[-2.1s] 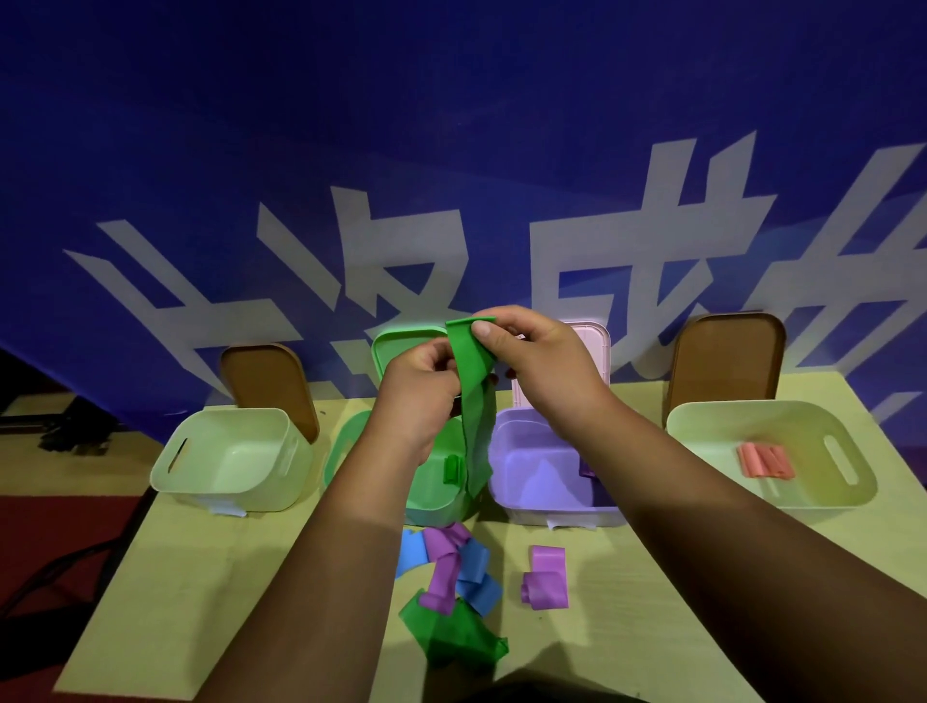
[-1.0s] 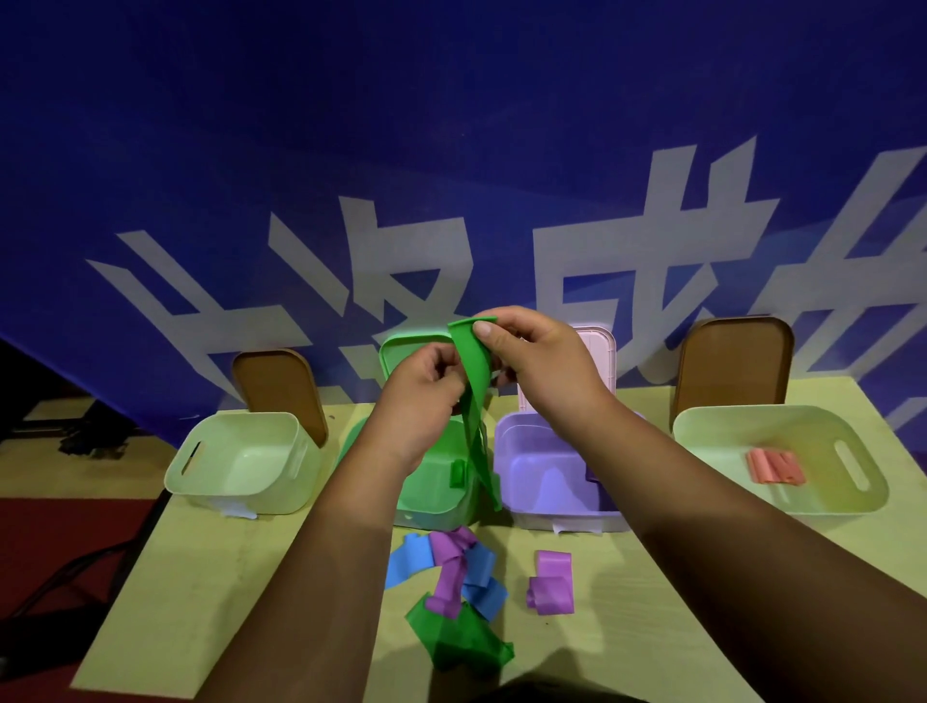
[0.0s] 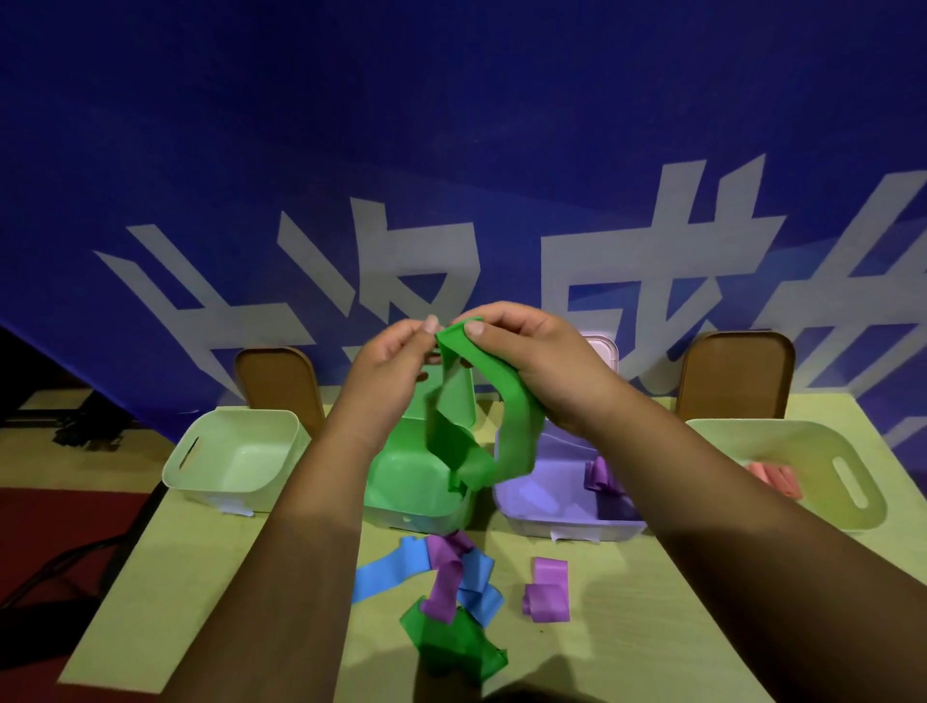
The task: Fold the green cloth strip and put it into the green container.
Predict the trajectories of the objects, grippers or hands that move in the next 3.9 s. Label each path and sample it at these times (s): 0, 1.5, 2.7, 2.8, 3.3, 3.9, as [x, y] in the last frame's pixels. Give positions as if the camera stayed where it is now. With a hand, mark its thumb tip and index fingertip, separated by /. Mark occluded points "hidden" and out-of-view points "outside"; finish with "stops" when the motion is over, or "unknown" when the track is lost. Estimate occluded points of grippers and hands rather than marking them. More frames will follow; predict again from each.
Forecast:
green cloth strip: [485, 406] [483, 391] [492, 402] [490, 403] [483, 402] [501, 387]
left hand: [430, 318]/[454, 332] [451, 309]/[458, 307] [471, 339]/[467, 312] [472, 342]/[467, 312] [465, 338]/[461, 315] [471, 318]/[466, 303]
right hand: [478, 332]/[461, 331] [482, 318]/[476, 316] [489, 328]/[482, 321] [487, 331]/[478, 314] [481, 339]/[477, 312] [494, 316]/[490, 292]

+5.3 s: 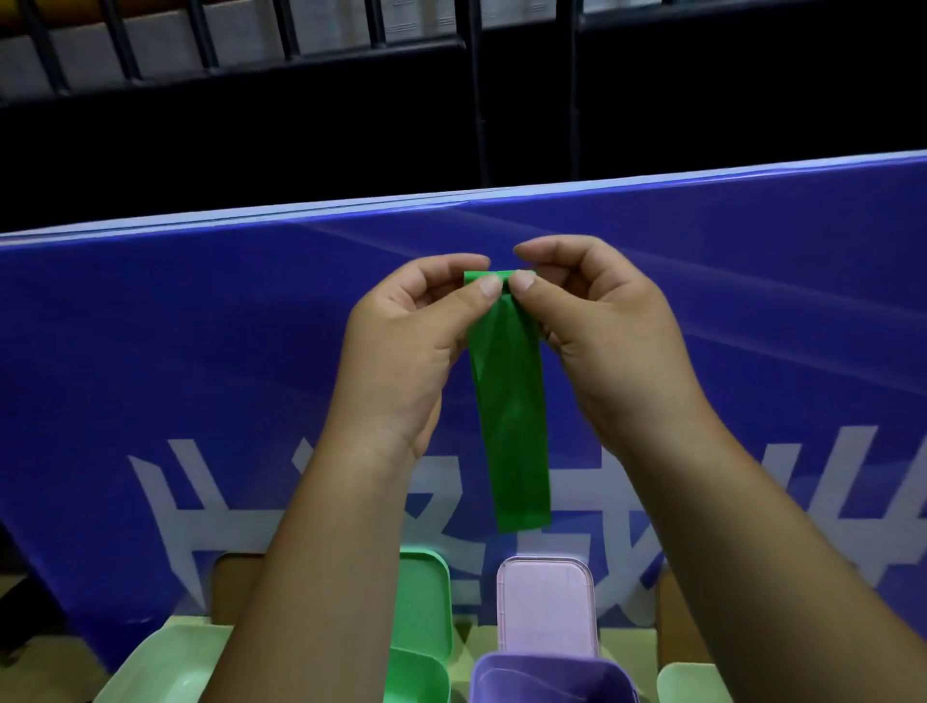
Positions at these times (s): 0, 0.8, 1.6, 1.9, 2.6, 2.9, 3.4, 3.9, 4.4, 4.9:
green cloth strip: [511, 399] [484, 411] [465, 454] [454, 474] [463, 494] [461, 496] [465, 497] [471, 498] [476, 509] [471, 498]
left hand: [488, 293]/[485, 273] [458, 320]/[454, 301] [448, 366]/[445, 344] [445, 384]/[447, 362] [450, 417]/[452, 391] [451, 417]/[452, 391] [450, 428]/[452, 393] [459, 446]/[462, 419] [464, 434]/[466, 419] [452, 437]/[459, 412]
right hand: [523, 286]/[522, 261] [499, 305]/[497, 295] [479, 358]/[473, 335] [480, 371]/[472, 360] [478, 422]/[485, 412] [480, 422]/[479, 405] [482, 426]/[474, 411] [483, 432]/[477, 414] [480, 438]/[483, 405] [483, 430]/[480, 423]

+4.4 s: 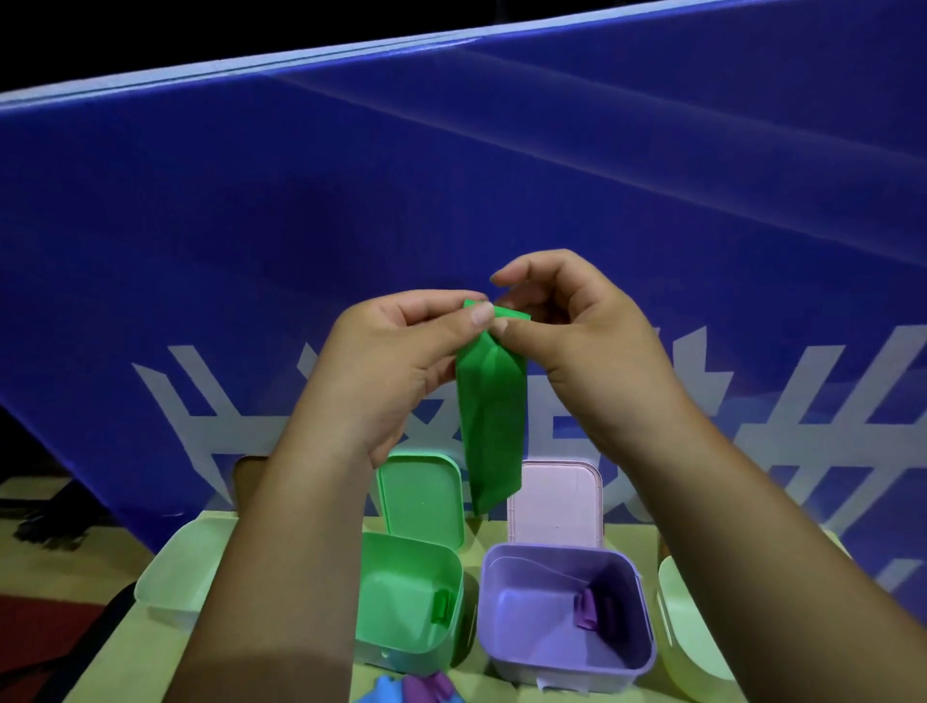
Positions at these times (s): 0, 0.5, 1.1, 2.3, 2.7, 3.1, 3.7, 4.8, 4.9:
green cloth strip: [492, 403] [486, 393] [491, 397] [477, 392] [492, 385] [487, 384] [487, 395] [469, 461] [457, 469]
left hand: [479, 320]/[481, 306] [465, 326]/[473, 300] [464, 334]/[462, 305] [463, 338]/[465, 321] [464, 335]/[468, 329] [468, 351]/[467, 321] [473, 376]/[475, 343] [453, 455]/[450, 440] [448, 468]/[441, 446]
right hand: [497, 325]/[501, 288] [501, 318]/[498, 311] [505, 317]/[494, 316] [495, 329]/[494, 314] [501, 333]/[495, 316] [503, 328]/[499, 329] [508, 348]/[504, 354] [472, 470]/[477, 422] [457, 489]/[462, 435]

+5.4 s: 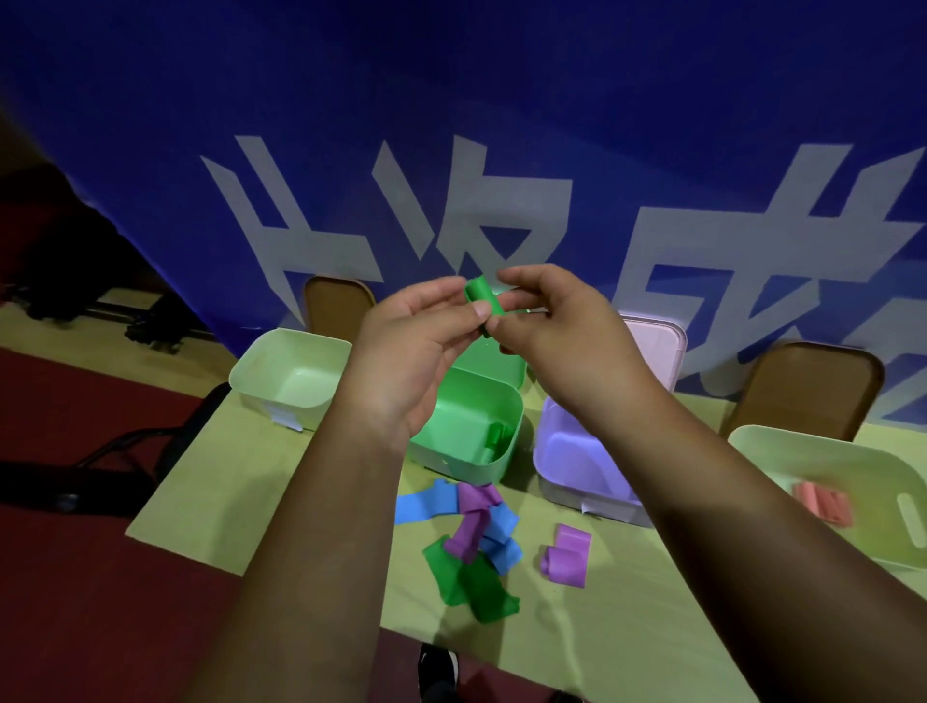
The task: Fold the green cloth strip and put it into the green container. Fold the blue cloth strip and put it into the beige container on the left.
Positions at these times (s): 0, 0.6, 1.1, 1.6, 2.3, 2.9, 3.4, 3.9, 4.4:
green cloth strip: [484, 299] [456, 346] [474, 403] [480, 433] stops
blue cloth strip: [426, 503] [426, 503] [426, 503] [426, 503] [426, 503] [426, 503] [433, 495] [413, 491] [400, 464]
left hand: [479, 313]/[471, 285] [453, 355]/[455, 341] [473, 403]/[467, 392] [470, 416]/[474, 419] [474, 422]/[473, 425] [453, 407]/[461, 409] [416, 517]/[425, 516] [409, 515]/[416, 518] [382, 454]/[389, 443]
right hand: [490, 316]/[499, 274] [452, 363]/[466, 338] [506, 418]/[502, 409] [512, 417]/[506, 410] [514, 417]/[504, 411] [477, 436]/[465, 436] [448, 546]/[444, 548] [442, 537]/[430, 511] [425, 476]/[406, 460]

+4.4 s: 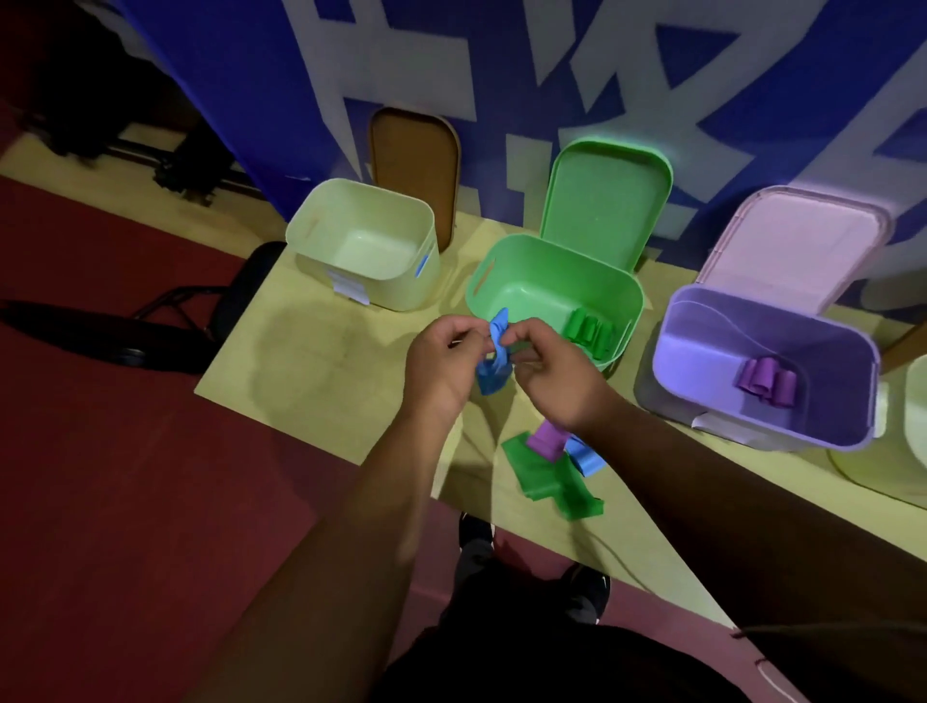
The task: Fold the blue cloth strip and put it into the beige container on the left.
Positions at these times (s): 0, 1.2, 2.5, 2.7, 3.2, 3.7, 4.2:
blue cloth strip: [495, 355] outside outside outside outside outside [602, 97]
left hand: [481, 343]/[491, 332] outside unknown
right hand: [529, 373]/[507, 352] outside unknown

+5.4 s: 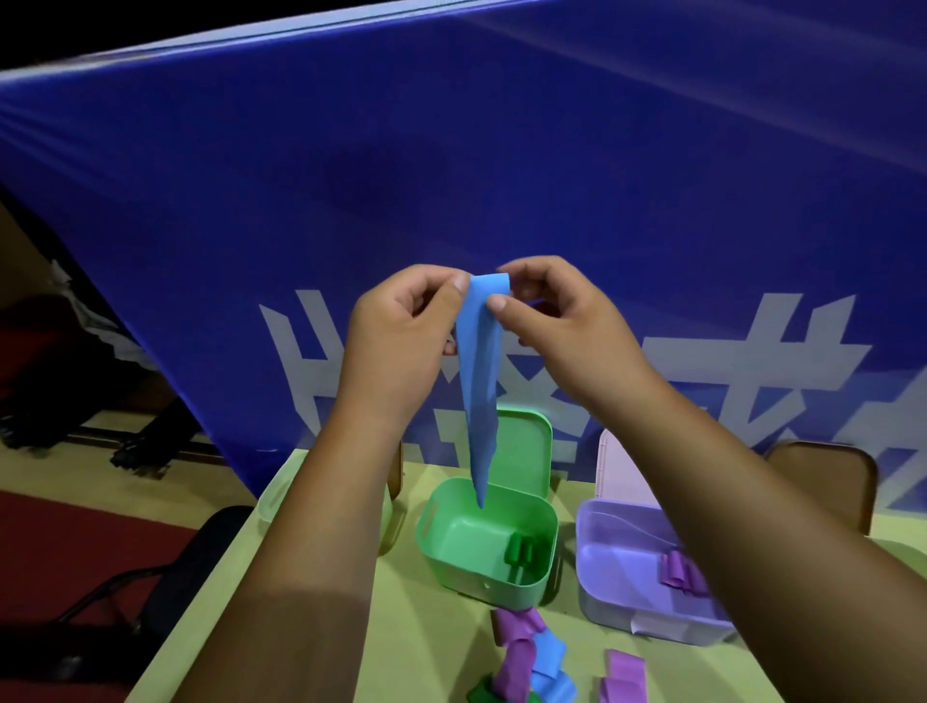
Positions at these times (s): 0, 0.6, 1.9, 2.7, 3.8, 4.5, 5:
blue cloth strip: [479, 380] [478, 375] [501, 374] [507, 356] [520, 370] [517, 360] [539, 393]
left hand: [452, 279]/[470, 286] [449, 282]/[464, 283] [484, 279]/[487, 280] [487, 273]/[491, 266] [503, 285]/[507, 276] [506, 290]/[513, 279] [512, 302]/[512, 286]
right hand: [495, 300]/[501, 281] [491, 293]/[488, 288] [514, 282]/[510, 282] [517, 313]/[506, 308] [524, 320]/[522, 327] [539, 279]/[537, 295] [537, 294]/[535, 301]

